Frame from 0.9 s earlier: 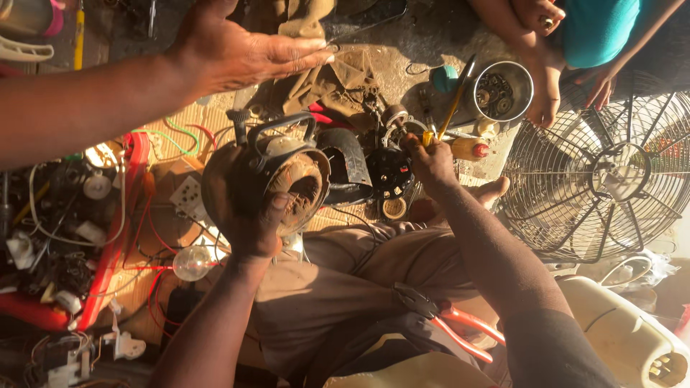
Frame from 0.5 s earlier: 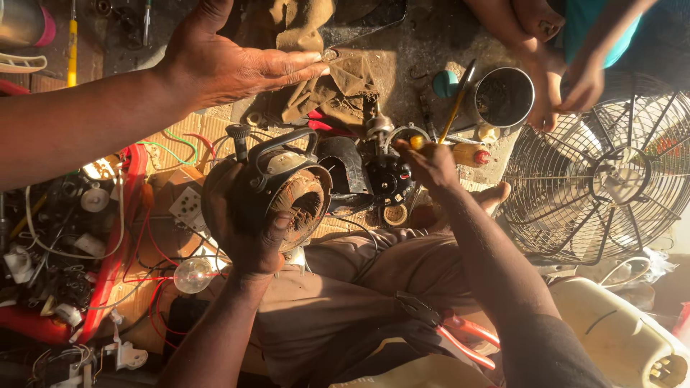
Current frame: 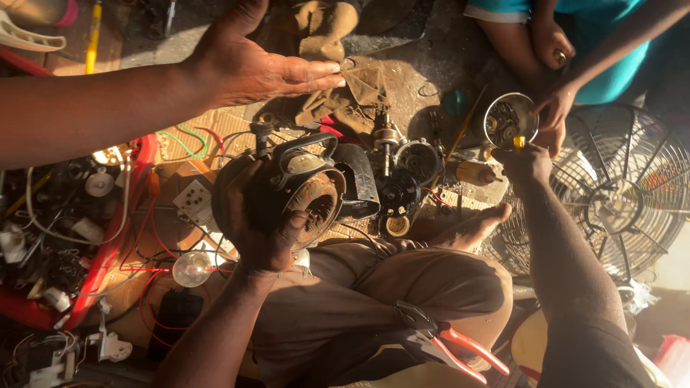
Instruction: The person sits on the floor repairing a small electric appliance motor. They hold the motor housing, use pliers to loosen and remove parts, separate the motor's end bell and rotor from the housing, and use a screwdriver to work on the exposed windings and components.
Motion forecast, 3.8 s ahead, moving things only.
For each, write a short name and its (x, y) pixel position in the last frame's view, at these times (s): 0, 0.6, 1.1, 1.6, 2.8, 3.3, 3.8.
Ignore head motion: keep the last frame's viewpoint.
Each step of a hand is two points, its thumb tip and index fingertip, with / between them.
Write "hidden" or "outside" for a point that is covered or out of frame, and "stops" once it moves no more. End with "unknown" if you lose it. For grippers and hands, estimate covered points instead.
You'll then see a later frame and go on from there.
black motor housing with handle: (282, 194) (278, 207) (277, 214) (274, 210) (319, 194) (323, 209) (309, 225)
yellow-handled screwdriver: (519, 142) (473, 108) (302, 101) hidden (426, 187) (416, 192) (416, 209)
round metal cup of small parts: (510, 121) (426, 72) (248, 122) hidden hidden hidden hidden
left hand: (304, 215)/(258, 163) (301, 222)/(258, 172) (300, 223)/(258, 177) (298, 228)/(257, 174) (316, 221)/(272, 164) (323, 201)/(297, 167) (328, 204)/(302, 204)
right hand: (489, 145)/(497, 141) (437, 121)/(442, 110) (291, 120)/(297, 101) (381, 124)/(374, 124) (438, 193)/(431, 181) (426, 195)/(419, 184) (424, 207)/(418, 195)

